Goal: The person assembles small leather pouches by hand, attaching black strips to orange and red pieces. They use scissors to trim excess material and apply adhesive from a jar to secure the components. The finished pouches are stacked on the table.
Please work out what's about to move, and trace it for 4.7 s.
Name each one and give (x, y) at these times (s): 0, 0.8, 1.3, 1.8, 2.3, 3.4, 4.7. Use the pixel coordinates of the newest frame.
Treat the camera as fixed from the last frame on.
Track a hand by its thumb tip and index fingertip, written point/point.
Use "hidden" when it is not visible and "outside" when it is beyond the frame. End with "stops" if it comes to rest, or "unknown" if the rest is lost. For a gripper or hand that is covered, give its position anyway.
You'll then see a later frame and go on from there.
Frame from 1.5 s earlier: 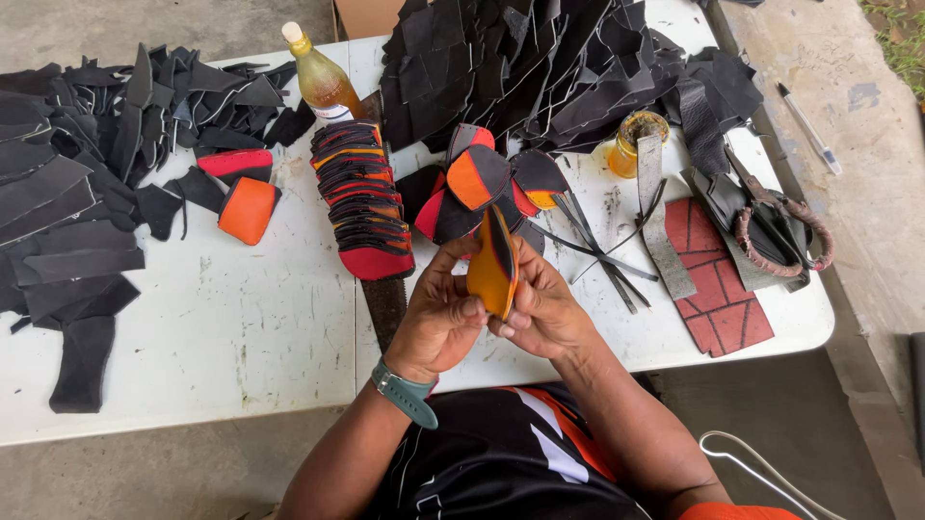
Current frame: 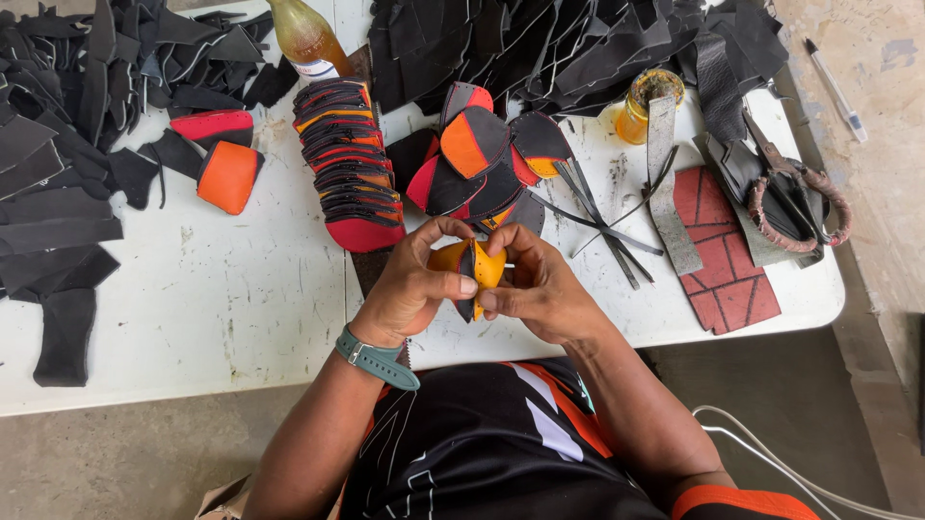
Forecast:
orange and black leather piece: (468, 273) (473, 268) (479, 297) (483, 292) (477, 283) (473, 259) (466, 293)
left hand: (465, 286)/(468, 233) (479, 301)/(476, 226) (473, 299)/(469, 299) (477, 285)/(468, 282) (477, 265)/(487, 259) (475, 287)/(466, 249) (467, 323)/(473, 270)
right hand: (482, 301)/(491, 253) (491, 289)/(503, 261) (493, 298)/(497, 265) (490, 290)/(501, 270) (492, 272)/(503, 255) (484, 289)/(495, 252) (490, 316)/(488, 274)

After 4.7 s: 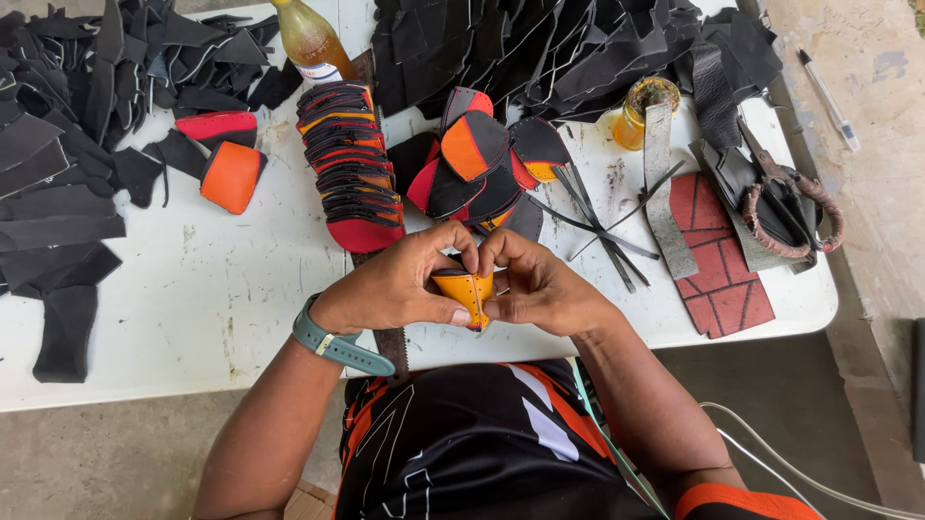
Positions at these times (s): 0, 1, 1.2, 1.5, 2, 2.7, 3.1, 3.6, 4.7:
orange and black leather piece: (465, 293) (481, 255) (471, 259) (468, 268) (465, 272) (468, 305) (480, 311) (482, 300) (465, 293)
left hand: (466, 322)/(472, 271) (464, 274)/(462, 208) (476, 266)/(480, 217) (468, 265)/(477, 219) (470, 271)/(476, 227) (473, 311)/(472, 298) (477, 323)/(463, 310) (471, 299)/(469, 301) (455, 319)/(462, 268)
right hand: (489, 316)/(487, 275) (486, 281)/(496, 220) (483, 283)/(488, 232) (496, 265)/(492, 239) (489, 281)/(494, 258) (490, 328)/(485, 295) (491, 323)/(503, 291) (491, 302)/(496, 268) (485, 312)/(478, 257)

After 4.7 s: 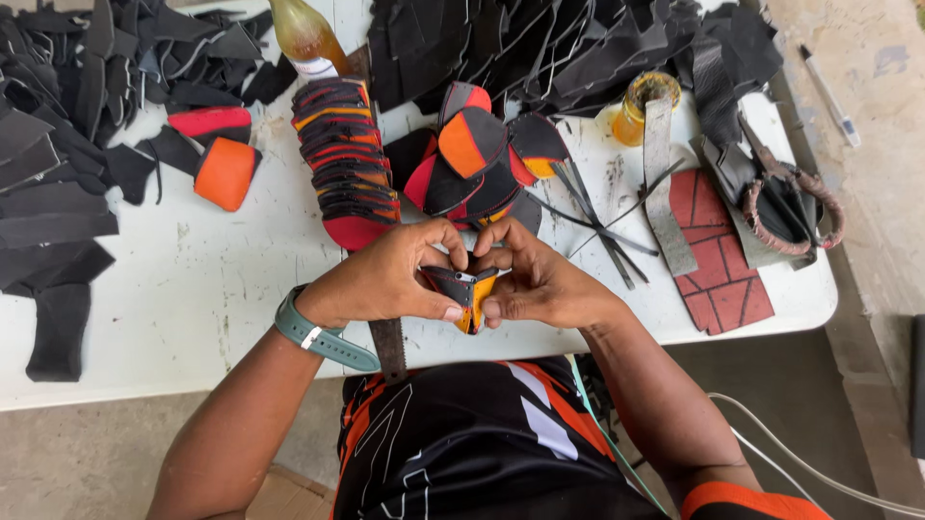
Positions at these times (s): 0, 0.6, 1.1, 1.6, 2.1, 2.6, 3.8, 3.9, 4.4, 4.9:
orange and black leather piece: (467, 293) (467, 293) (466, 289) (470, 279) (466, 264) (461, 261) (457, 276) (454, 278) (451, 296) (461, 290)
left hand: (457, 320)/(463, 267) (461, 319)/(456, 266) (458, 314)/(451, 265) (465, 298)/(452, 256) (458, 253)/(457, 234) (467, 272)/(462, 234) (467, 312)/(466, 252) (465, 315)/(463, 256) (452, 328)/(462, 272) (466, 315)/(462, 264)
right hand: (487, 312)/(480, 257) (478, 312)/(488, 261) (478, 307)/(489, 259) (474, 300)/(491, 254) (492, 271)/(495, 236) (482, 276)/(491, 234) (477, 317)/(478, 266) (478, 317)/(479, 268) (474, 325)/(474, 282) (473, 319)/(482, 283)

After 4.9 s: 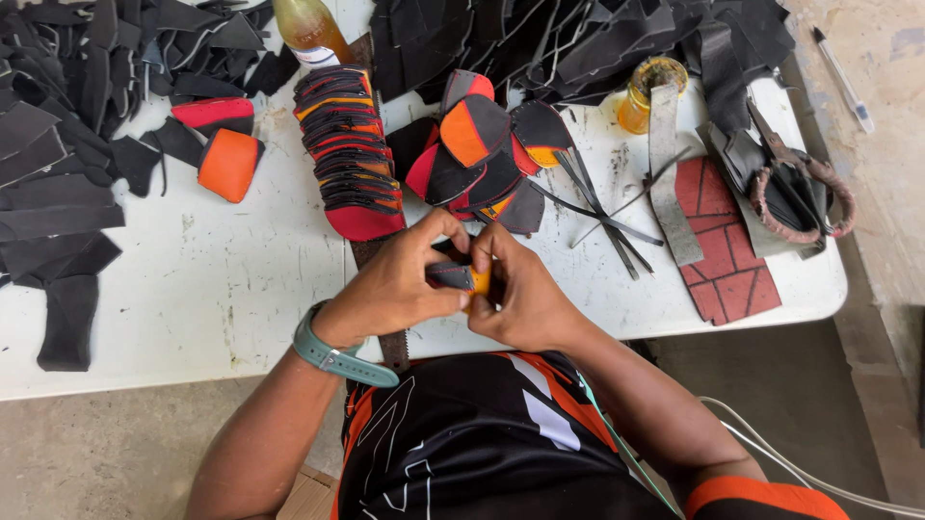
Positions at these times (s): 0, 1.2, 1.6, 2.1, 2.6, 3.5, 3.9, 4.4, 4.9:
orange and black leather piece: (461, 277) (477, 276) (477, 280) (475, 270) (482, 217) (486, 215) (484, 222) (478, 228) (472, 232)
thin black leather strip: (597, 217) (597, 217) (597, 217) (677, 210) (581, 277) (544, 245) (568, 234) (565, 237) (566, 226)
left hand: (465, 302)/(462, 251) (480, 287)/(468, 253) (467, 274)/(467, 267) (461, 268)/(461, 246) (464, 227)/(469, 210) (479, 241)/(476, 222) (482, 245)/(470, 223) (482, 242)/(459, 225) (471, 250)/(448, 231)
right hand: (474, 307)/(482, 271) (574, 223)/(571, 212) (657, 167)/(648, 163) (652, 156)/(658, 142) (524, 239)/(527, 229) (516, 227)/(535, 217) (534, 217)/(532, 206) (526, 216)/(517, 207) (519, 213)/(511, 205)

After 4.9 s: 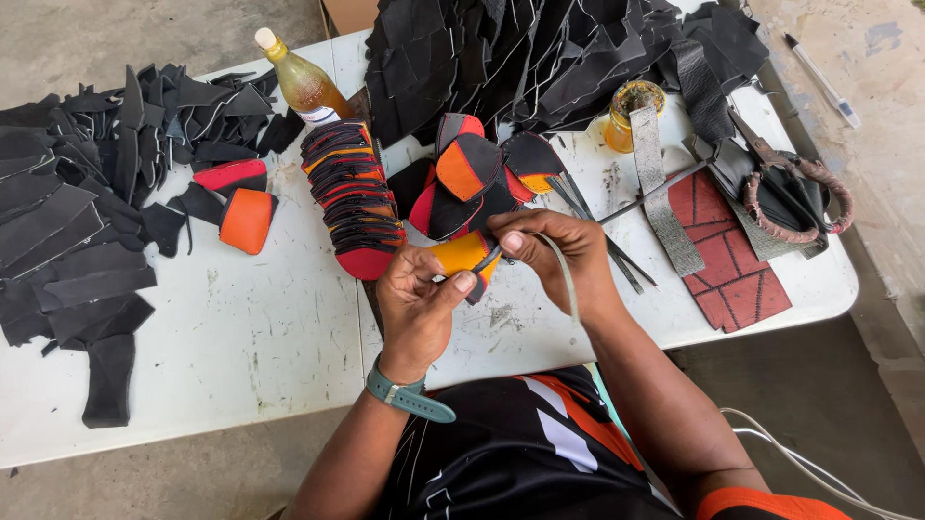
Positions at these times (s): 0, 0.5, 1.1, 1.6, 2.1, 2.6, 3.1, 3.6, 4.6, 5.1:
orange and black leather piece: (464, 260) (442, 249) (457, 277) (453, 274) (452, 279) (449, 283) (460, 275) (451, 279) (442, 288) (439, 287)
thin black leather strip: (552, 246) (519, 269) (483, 273) (482, 268) (481, 272) (479, 275) (474, 292) (473, 276) (463, 283) (463, 282)
left hand: (464, 277)/(441, 262) (438, 280)/(416, 254) (432, 317)/(427, 281) (453, 304)/(423, 282) (451, 314)/(421, 287) (445, 320)/(417, 293) (456, 313)/(449, 238) (451, 314)/(444, 248) (434, 328)/(433, 260) (435, 326)/(431, 258)
right hand: (505, 238)/(498, 231) (507, 277)/(510, 265) (492, 266)/(489, 260) (500, 256)/(499, 250) (497, 259)/(499, 252) (494, 261)/(494, 255) (487, 275)/(486, 270) (480, 299)/(487, 284) (481, 296)/(484, 290) (479, 293)/(482, 290)

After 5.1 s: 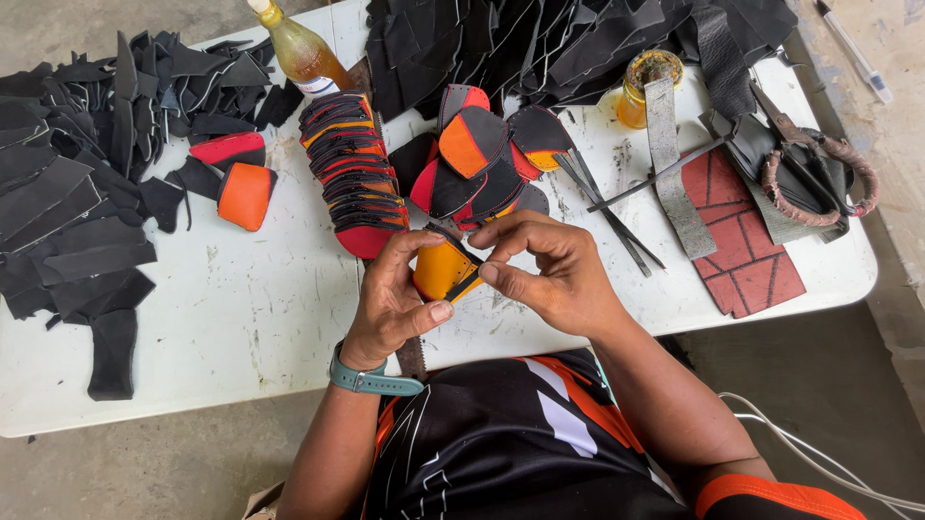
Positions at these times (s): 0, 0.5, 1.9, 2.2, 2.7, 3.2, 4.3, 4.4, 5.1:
orange and black leather piece: (447, 269) (451, 273) (472, 255) (461, 253) (477, 242) (518, 241) (527, 240) (514, 230) (485, 256)
thin black leather strip: (473, 266) (467, 271) (481, 260) (469, 258) (483, 249) (533, 242) (539, 244) (493, 248) hidden
scissors with wrapped handles: (809, 160) (809, 160) (793, 149) (803, 150) (849, 176) (648, 267) (653, 260) (692, 231) (766, 213)
left hand: (442, 310)/(438, 238) (440, 314)/(439, 240) (492, 294)/(463, 227) (481, 293)/(454, 233) (486, 285)/(477, 224) (521, 279)/(530, 222) (527, 283)/(532, 219) (521, 276)/(499, 229) (473, 249)/(483, 240)
right hand: (488, 276)/(492, 273) (482, 270)/(486, 270) (810, 193)/(836, 155) (814, 193)/(842, 157) (794, 203)/(801, 206) (659, 289)/(673, 254) (657, 271)/(673, 259) (691, 242)/(702, 234) (762, 226)/(808, 187)

